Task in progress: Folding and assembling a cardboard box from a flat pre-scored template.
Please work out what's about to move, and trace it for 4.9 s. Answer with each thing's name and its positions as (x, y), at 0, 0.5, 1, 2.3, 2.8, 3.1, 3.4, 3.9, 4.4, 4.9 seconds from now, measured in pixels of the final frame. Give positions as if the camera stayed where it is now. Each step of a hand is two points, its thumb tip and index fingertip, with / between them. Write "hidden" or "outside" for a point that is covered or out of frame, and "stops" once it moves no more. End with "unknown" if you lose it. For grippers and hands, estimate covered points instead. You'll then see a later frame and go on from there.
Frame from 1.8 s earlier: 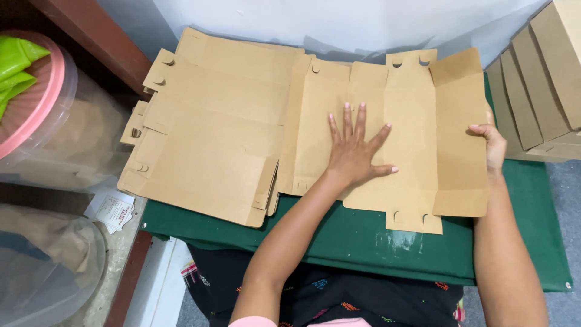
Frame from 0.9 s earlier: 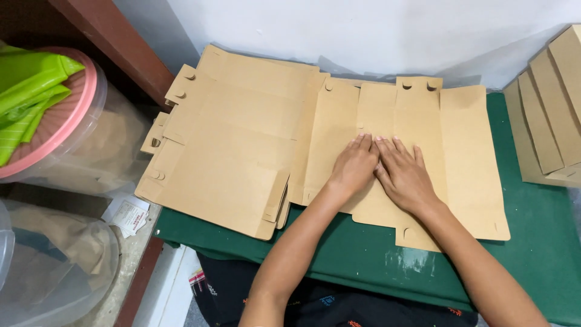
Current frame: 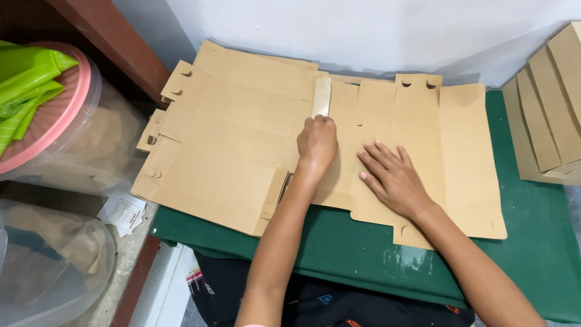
flat brown cardboard box template: (403, 156) (399, 159) (403, 154) (416, 152) (422, 159) (423, 159) (424, 158) (425, 159) (403, 153) (404, 152)
left hand: (326, 135)/(325, 124) (326, 112)/(324, 98) (344, 126)/(322, 99) (389, 119)/(386, 126) (402, 154)/(399, 135) (399, 156)/(387, 127) (396, 149)/(379, 124) (389, 131)/(373, 122) (306, 135)/(301, 124) (355, 143)/(357, 128)
right hand: (360, 176)/(358, 156) (311, 228)/(302, 188) (324, 195)/(319, 169) (374, 141)/(370, 128) (405, 131)/(418, 111) (395, 134)/(399, 120) (406, 151)/(404, 144) (426, 129)/(399, 130) (337, 185)/(328, 165) (387, 161)/(384, 146)

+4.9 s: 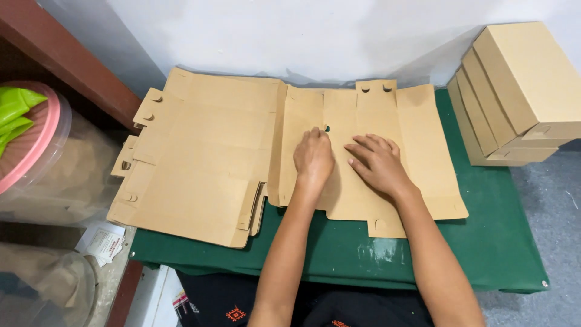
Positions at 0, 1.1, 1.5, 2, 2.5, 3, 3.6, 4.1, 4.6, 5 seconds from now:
flat brown cardboard box template: (365, 153) (363, 156) (336, 152) (326, 158) (327, 161) (325, 158) (328, 159) (330, 156) (337, 148) (338, 151)
left hand: (321, 149)/(322, 135) (351, 157)/(339, 134) (330, 147)/(335, 132) (299, 122)/(283, 109) (318, 177)/(317, 139) (326, 197)/(316, 139) (328, 181)/(298, 126) (306, 136)/(286, 137) (358, 116)/(374, 107) (389, 169)/(390, 151)
right hand: (350, 162)/(347, 149) (435, 152)/(431, 145) (383, 115)/(353, 118) (328, 153)/(330, 136) (336, 128)/(342, 113) (336, 180)/(352, 152) (340, 163)/(357, 140) (350, 155)/(360, 150) (384, 122)/(375, 114) (430, 117)/(397, 110)

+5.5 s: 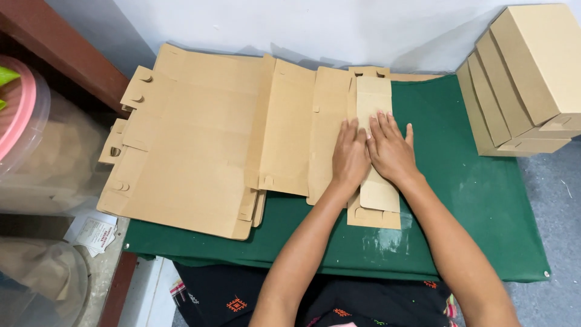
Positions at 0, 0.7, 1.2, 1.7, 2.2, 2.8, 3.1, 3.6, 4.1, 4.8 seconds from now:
flat brown cardboard box template: (334, 138) (331, 138) (336, 136) (348, 126) (348, 125) (344, 121) stops
left hand: (366, 142)/(364, 130) (363, 148)/(363, 130) (368, 151)/(356, 130) (365, 142)/(351, 119) (366, 160)/(362, 136) (358, 179)/(354, 166) (356, 172)/(345, 138) (355, 168)/(349, 133) (347, 167)/(348, 153) (326, 198)/(328, 164)
right hand: (368, 137)/(371, 119) (370, 130)/(379, 113) (387, 134)/(391, 113) (417, 136)/(425, 109) (393, 169)/(391, 162) (393, 188)/(383, 165) (385, 181)/(377, 135) (365, 173)/(368, 130) (362, 171)/(360, 150) (346, 199)/(344, 161)

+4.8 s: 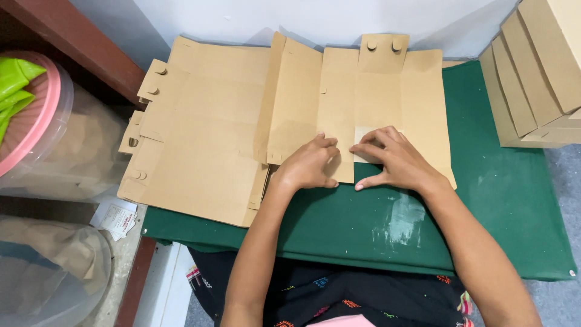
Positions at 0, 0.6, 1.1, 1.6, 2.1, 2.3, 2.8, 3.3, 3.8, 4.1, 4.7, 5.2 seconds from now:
flat brown cardboard box template: (356, 111) (368, 114) (367, 113) (365, 112) (364, 113) (366, 113) (364, 115) (360, 113) (361, 114) (364, 116) (371, 114) (380, 119)
left hand: (336, 189)/(339, 155) (347, 165)/(346, 150) (321, 165)/(317, 149) (320, 167)/(313, 157) (318, 167)/(311, 143) (318, 166)/(309, 136) (280, 165)/(281, 167) (262, 167)/(275, 160) (275, 168)/(270, 147) (277, 165)/(281, 149) (278, 135)/(272, 120) (305, 108)/(294, 89)
right hand: (356, 191)/(355, 152) (372, 167)/(382, 165) (361, 160)/(369, 141) (340, 160)/(342, 156) (330, 164)/(344, 158) (331, 164)/(346, 161) (327, 168)/(316, 167) (282, 184)/(280, 161) (282, 167)/(283, 158) (285, 174)/(285, 169) (303, 176)/(296, 161) (307, 205)/(293, 179)

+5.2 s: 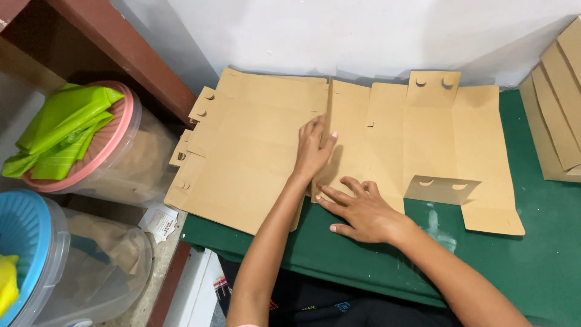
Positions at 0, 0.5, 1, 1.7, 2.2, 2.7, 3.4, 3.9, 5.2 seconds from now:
flat brown cardboard box template: (407, 147) (410, 152) (407, 149) (406, 148) (412, 141) (412, 143) (417, 149) (421, 149) (431, 163)
left hand: (334, 134)/(324, 117) (344, 130)/(341, 130) (345, 126)/(339, 111) (343, 124)/(329, 122) (325, 126)/(330, 129) (340, 138)/(350, 119) (370, 166)/(371, 140) (335, 122)/(336, 122) (409, 161)/(385, 130)
right hand: (331, 226)/(319, 200) (328, 199)/(326, 174) (327, 199)/(328, 192) (356, 164)/(359, 153) (410, 146)/(410, 142) (395, 203)/(401, 189) (369, 195)/(364, 140) (371, 160)/(378, 123) (405, 151)/(410, 132)

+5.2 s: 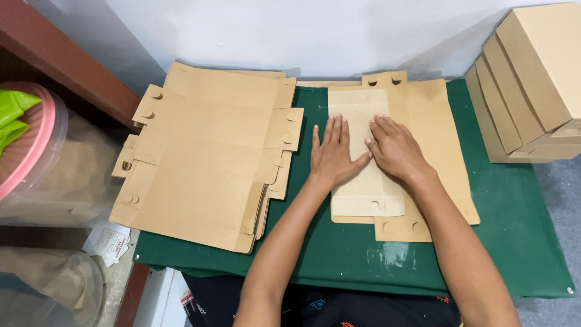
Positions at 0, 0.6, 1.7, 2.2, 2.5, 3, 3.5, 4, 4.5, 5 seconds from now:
flat brown cardboard box template: (392, 153) (387, 153) (374, 150) (369, 148) (369, 150) (369, 143) (325, 144) stops
left hand: (372, 153)/(347, 123) (357, 134)/(336, 116) (284, 136)/(280, 115) (353, 146)/(341, 118) (373, 155)/(343, 119) (351, 146)/(340, 121) (326, 130)/(322, 116) (310, 123)/(301, 106) (357, 124)/(359, 111) (315, 126)/(301, 103)
right hand: (368, 142)/(370, 123) (384, 133)/(393, 146) (345, 158)/(343, 139) (433, 132)/(453, 123) (464, 119)/(474, 115) (461, 118)/(440, 118) (341, 166)/(339, 134) (335, 171)/(335, 143) (335, 184)/(333, 162) (340, 185)/(345, 139)

